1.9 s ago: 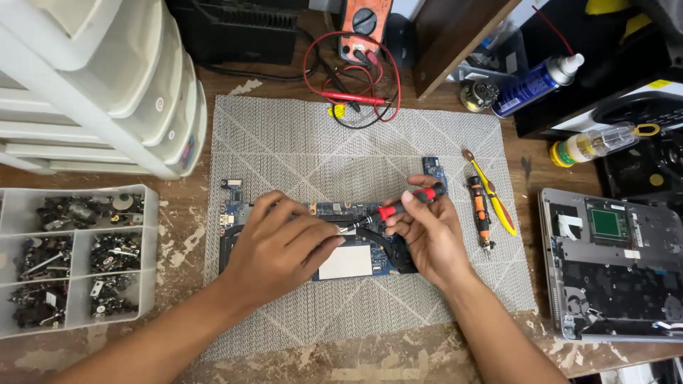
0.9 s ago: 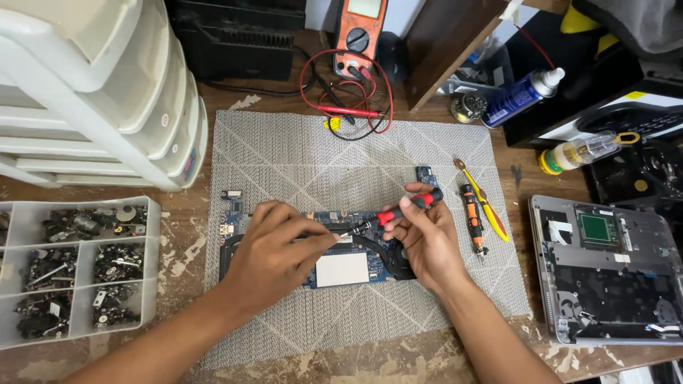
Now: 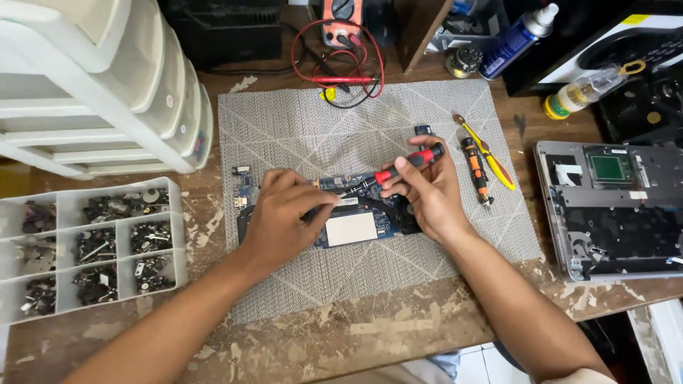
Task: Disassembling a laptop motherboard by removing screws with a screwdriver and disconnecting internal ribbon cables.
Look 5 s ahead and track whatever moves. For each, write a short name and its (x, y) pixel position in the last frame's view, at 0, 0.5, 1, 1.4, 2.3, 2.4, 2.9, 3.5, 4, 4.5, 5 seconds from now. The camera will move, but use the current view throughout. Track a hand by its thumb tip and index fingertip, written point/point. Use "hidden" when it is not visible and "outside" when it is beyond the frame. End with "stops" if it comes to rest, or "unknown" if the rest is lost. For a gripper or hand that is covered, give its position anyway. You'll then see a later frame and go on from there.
red and black screwdriver: (393, 171) (392, 175) (391, 176) (394, 170) (356, 182) (356, 183) (347, 188) (334, 193) (325, 199) (325, 202) (330, 198)
left hand: (330, 204)/(336, 203) (326, 205)/(333, 194) (332, 207)/(338, 182) (313, 251)/(309, 211) (309, 253)/(312, 220) stops
right hand: (402, 160)/(411, 140) (395, 172)/(413, 136) (394, 175)/(419, 132) (394, 167)/(444, 121) (350, 194)/(388, 160) (351, 194)/(389, 160) (343, 196)/(377, 163) (328, 204)/(349, 172) (324, 215)/(332, 186) (321, 216)/(336, 191) (323, 213)/(348, 190)

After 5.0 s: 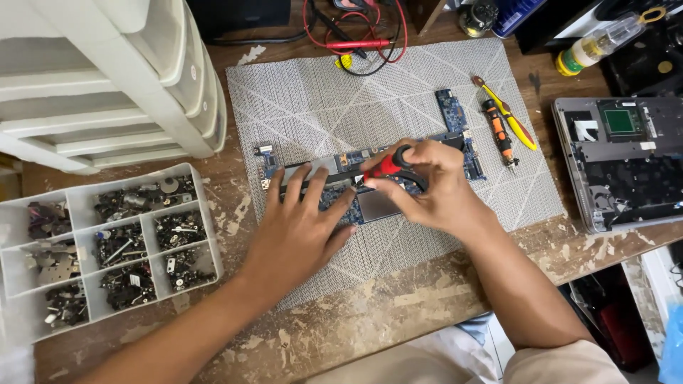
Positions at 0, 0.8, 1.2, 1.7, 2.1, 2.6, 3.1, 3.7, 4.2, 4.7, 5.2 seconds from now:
right hand: (372, 184)/(407, 155) (376, 183)/(425, 152) (365, 192)/(410, 158) (375, 186)/(414, 155) (375, 178)/(425, 149) (368, 186)/(408, 157) (374, 178)/(410, 147) (377, 176)/(418, 144) (368, 182)/(408, 145) (367, 176)/(418, 145) (362, 181)/(408, 145)

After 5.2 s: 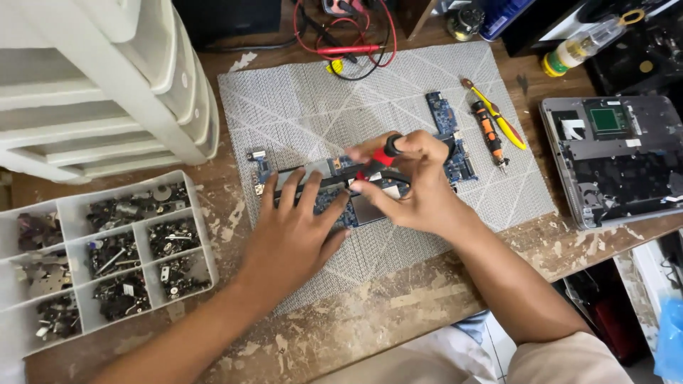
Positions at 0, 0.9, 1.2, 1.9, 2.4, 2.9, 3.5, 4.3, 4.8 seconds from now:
red and black screwdriver: (375, 163) (383, 156) (375, 170) (384, 171) (422, 148) (433, 135) (428, 131) stops
right hand: (355, 184)/(399, 147) (366, 172)/(408, 133) (353, 185)/(386, 153) (367, 185)/(397, 148) (401, 163)/(462, 115) (413, 146)/(474, 104) (407, 142)/(457, 106) (409, 151)/(447, 119) (415, 148)/(457, 117)

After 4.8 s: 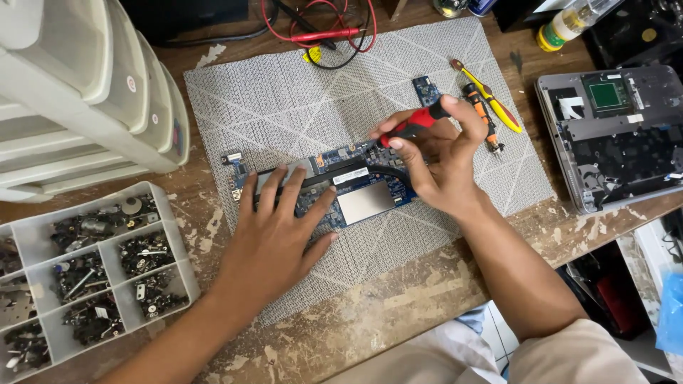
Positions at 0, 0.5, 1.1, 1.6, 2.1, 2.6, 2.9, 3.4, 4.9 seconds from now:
red and black screwdriver: (407, 126) (408, 124) (400, 125) (399, 125) (399, 134) (423, 133) (409, 138) (403, 134) (404, 145)
right hand: (397, 142)/(439, 107) (397, 139)/(439, 102) (395, 142)/(426, 101) (377, 140)/(425, 101) (378, 148)/(424, 111) (404, 151)/(452, 107) (393, 155)/(437, 114) (394, 155)/(428, 115) (399, 167)/(442, 111)

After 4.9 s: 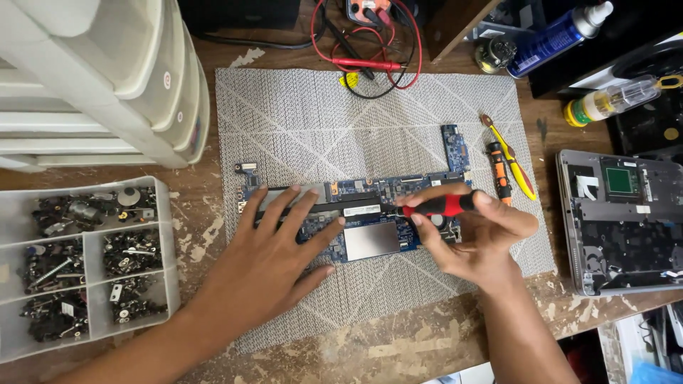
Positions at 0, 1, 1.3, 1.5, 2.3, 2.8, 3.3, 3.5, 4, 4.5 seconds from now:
red and black screwdriver: (432, 207) (436, 206) (437, 206) (439, 200) (440, 200) (440, 207) (406, 217) (398, 217) (378, 217) (371, 224)
right hand: (418, 224)/(484, 188) (408, 210)/(492, 198) (410, 213)/(492, 191) (412, 207)/(483, 194) (417, 204)/(481, 193) (417, 215)/(489, 205) (397, 226)/(453, 217) (389, 225)/(439, 216) (369, 230)/(414, 207) (354, 235)/(401, 217)

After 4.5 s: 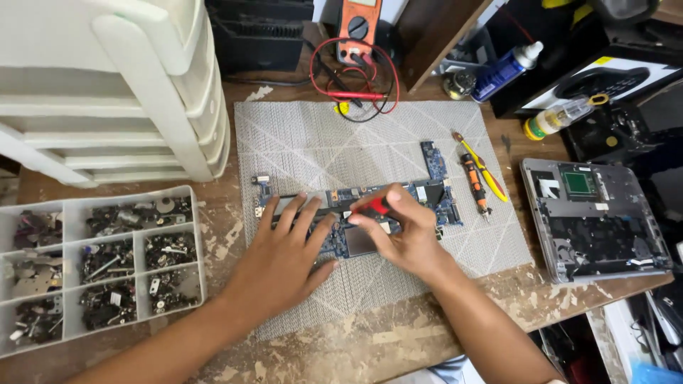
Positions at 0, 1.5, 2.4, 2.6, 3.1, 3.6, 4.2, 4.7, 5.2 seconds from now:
red and black screwdriver: (368, 207) (369, 182) (413, 181) (437, 168) (433, 150) (440, 142) stops
yellow toothbrush: (481, 166) (481, 166) (481, 166) (481, 166) (481, 166) (481, 166) (483, 152) (339, 246) (341, 244)
left hand: (340, 263)/(332, 215) (333, 252)/(315, 194) (335, 254)/(340, 219) (332, 253)/(340, 217) (331, 253)/(342, 214) (331, 254)/(344, 218) (286, 230)/(301, 193) (281, 224)/(299, 197) (290, 216)/(309, 200)
right hand: (355, 223)/(390, 193) (362, 199)/(394, 167) (387, 190)/(448, 166) (414, 177)/(469, 150) (423, 170)/(470, 135) (442, 152)/(445, 138) (482, 149)/(481, 144) (335, 247)/(328, 251) (335, 243)/(335, 247)

